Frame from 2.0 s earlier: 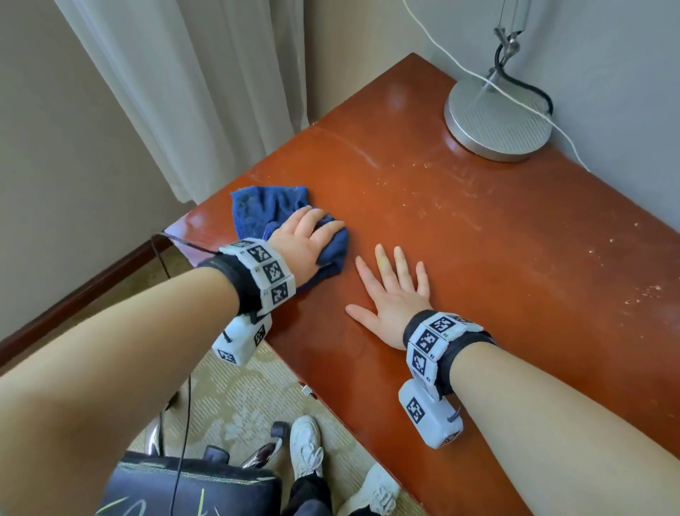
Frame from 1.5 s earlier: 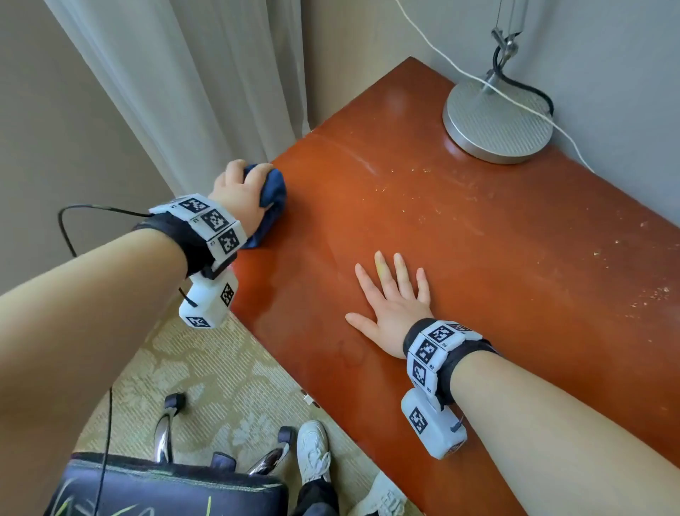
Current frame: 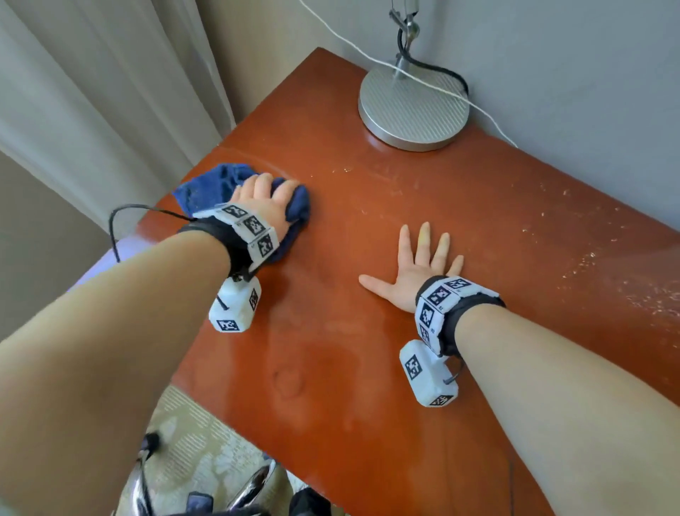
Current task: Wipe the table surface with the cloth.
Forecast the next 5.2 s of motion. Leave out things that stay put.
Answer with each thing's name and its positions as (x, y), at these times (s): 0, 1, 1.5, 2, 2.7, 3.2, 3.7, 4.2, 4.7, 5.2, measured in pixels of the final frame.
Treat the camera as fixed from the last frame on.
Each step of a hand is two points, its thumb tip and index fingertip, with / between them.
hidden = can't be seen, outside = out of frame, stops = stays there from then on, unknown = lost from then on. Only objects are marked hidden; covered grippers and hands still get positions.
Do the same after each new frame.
blue cloth: (239, 197) (249, 175) (313, 194) (250, 159) (349, 204) (331, 156) (370, 186) (228, 133) (310, 149) (208, 154)
left hand: (303, 212)/(293, 183) (280, 188)/(273, 152) (327, 207)/(326, 164) (262, 159)/(249, 138) (360, 209)/(364, 173) (373, 170)/(359, 146) (392, 217)/(410, 190) (221, 122)/(211, 123) (290, 172)/(313, 138) (204, 155)/(206, 115)
right hand: (358, 277)/(403, 228) (357, 272)/(404, 228) (355, 270)/(404, 227) (358, 271)/(404, 228) (424, 251)/(460, 191) (436, 253)/(467, 212) (430, 248)/(466, 210) (424, 243)/(466, 210) (407, 235)/(435, 197) (404, 232)/(434, 195)

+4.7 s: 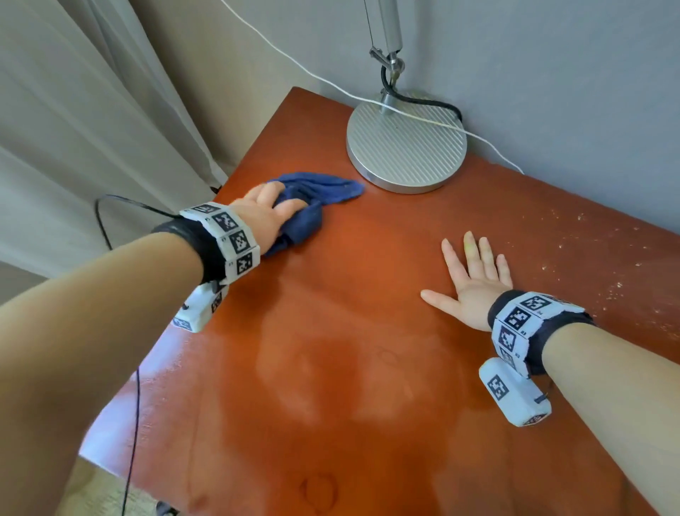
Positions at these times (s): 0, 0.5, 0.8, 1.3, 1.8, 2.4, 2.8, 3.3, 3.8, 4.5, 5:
blue cloth: (302, 206) (192, 244) (354, 406) (152, 355) (302, 338) outside (612, 413) (579, 292) (546, 315) (536, 258) (564, 183)
left hand: (284, 235)/(303, 194) (188, 248)/(184, 202) (365, 449)/(386, 387) (168, 381)/(136, 359) (294, 349)/(287, 292) outside (490, 346)/(481, 283) (483, 329)/(472, 259) (469, 284)/(459, 236) (481, 308)/(456, 235) (477, 323)/(456, 235)
right hand: (420, 291)/(444, 242) (417, 290)/(443, 241) (415, 307)/(426, 265) (428, 328)/(435, 285) (459, 346)/(464, 285) outside (586, 456)/(593, 375) (566, 311)/(570, 263) (523, 345)/(508, 298) (539, 277)/(521, 242) (559, 191)/(568, 166)

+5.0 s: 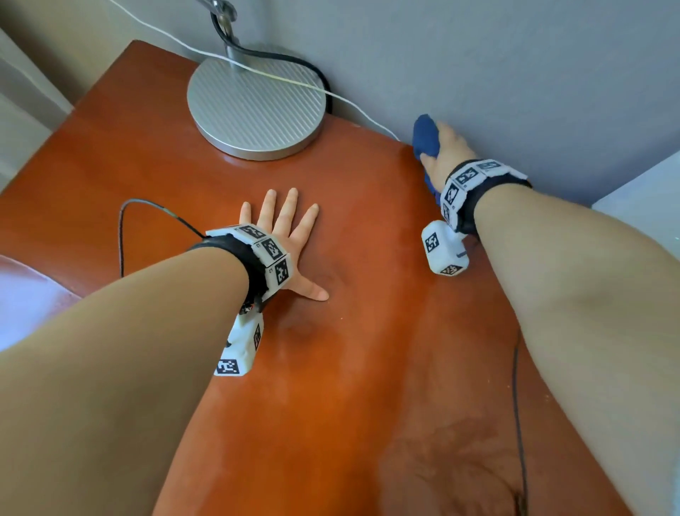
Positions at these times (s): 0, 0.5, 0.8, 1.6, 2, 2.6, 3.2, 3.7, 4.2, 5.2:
blue cloth: (427, 145) (365, 214) (381, 144) (362, 132) (444, 132) (393, 277) (417, 287) (526, 158) (579, 290) (559, 308)
left hand: (329, 296)/(312, 203) (329, 297)/(311, 203) (330, 297)/(311, 203) (327, 294)/(311, 202) (326, 289)/(311, 204) (286, 297)/(271, 247) (376, 340)/(356, 241) (424, 326)/(393, 226) (432, 329)/(400, 240) (452, 345)/(422, 289)
right hand: (420, 154)/(432, 127) (350, 270)/(327, 225) (376, 151)/(385, 124) (360, 121)/(366, 114) (443, 115)/(453, 87) (353, 314)/(347, 256) (388, 342)/(385, 279) (525, 165)/(530, 146) (588, 313)/(575, 250) (569, 296)/(565, 254)

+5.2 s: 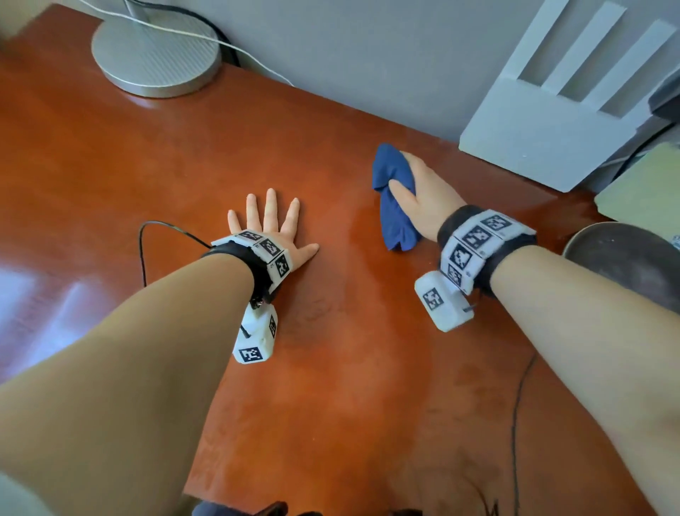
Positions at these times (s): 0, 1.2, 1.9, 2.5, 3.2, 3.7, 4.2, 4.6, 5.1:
blue cloth: (392, 196) (408, 95) (355, 262) (372, 134) (461, 335) (446, 256) (408, 156) (434, 91) (474, 271)
left hand: (318, 243)/(295, 198) (336, 203)/(315, 149) (299, 193)/(302, 159) (300, 192)/(304, 158) (368, 240)/(360, 191) (375, 255)/(367, 187) (375, 246)/(373, 175) (374, 241)/(374, 170) (376, 238)/(364, 175)
right hand: (390, 179)/(393, 150) (411, 75)/(416, 59) (334, 294)/(324, 265) (378, 119)/(378, 113) (438, 343)/(453, 301) (427, 263)/(438, 223) (400, 161)/(403, 129) (443, 74)/(439, 66) (462, 267)/(480, 238)

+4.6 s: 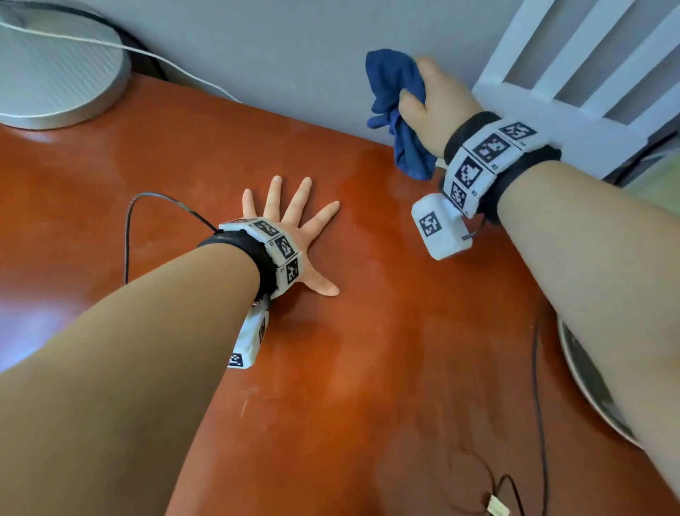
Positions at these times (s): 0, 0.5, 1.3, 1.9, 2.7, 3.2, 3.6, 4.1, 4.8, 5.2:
blue cloth: (399, 106) (461, 322) (359, 181) (438, 129) (374, 294) (279, 374) (332, 198) (317, 117) (241, 201) (267, 106)
left hand: (339, 295)/(335, 202) (340, 293)/(322, 211) (337, 303)/(322, 212) (334, 306)/(321, 212) (252, 311)/(234, 242) (234, 287)/(204, 219) (240, 277)/(204, 194) (239, 278)/(198, 188) (154, 301)/(109, 197) (154, 301)/(108, 196)
right hand: (409, 86)/(403, 72) (447, 320)/(466, 279) (351, 179)/(363, 144) (463, 89)/(453, 101) (376, 317)/(382, 266) (292, 412)/(273, 355) (340, 219)/(336, 173) (326, 106)/(327, 69) (211, 239)/(183, 194) (260, 98)/(269, 84)

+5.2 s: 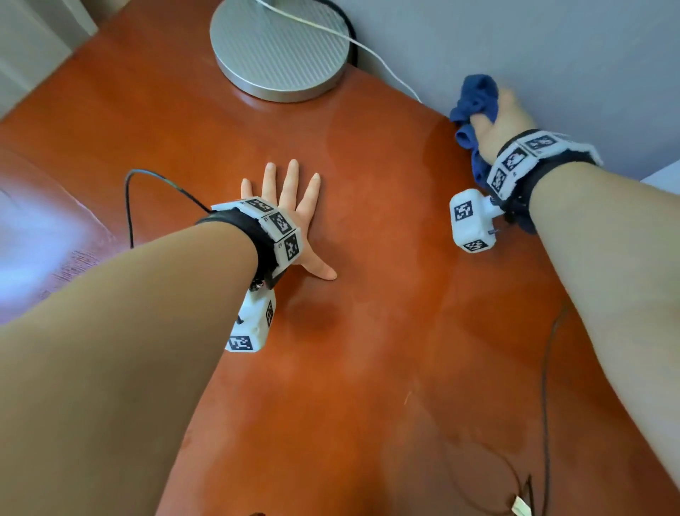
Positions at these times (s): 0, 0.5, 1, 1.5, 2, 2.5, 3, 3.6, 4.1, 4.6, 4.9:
blue cloth: (477, 122) (539, 202) (591, 412) (662, 471) (618, 414) outside outside (663, 365) (669, 384) (664, 468) (625, 463)
left hand: (337, 278)/(314, 173) (327, 252)/(316, 224) (452, 358)/(458, 322) (574, 451)/(598, 367) (595, 443)/(641, 378) outside outside (654, 368)/outside (664, 416)/outside (670, 513)/outside (625, 483)/(641, 450)
right hand: (479, 115)/(483, 102) (551, 187)/(565, 150) (610, 422)/(609, 363) outside (651, 513)/(657, 460) outside/(677, 476) outside/(677, 476) outside/(661, 468) outside/(668, 484) outside outside

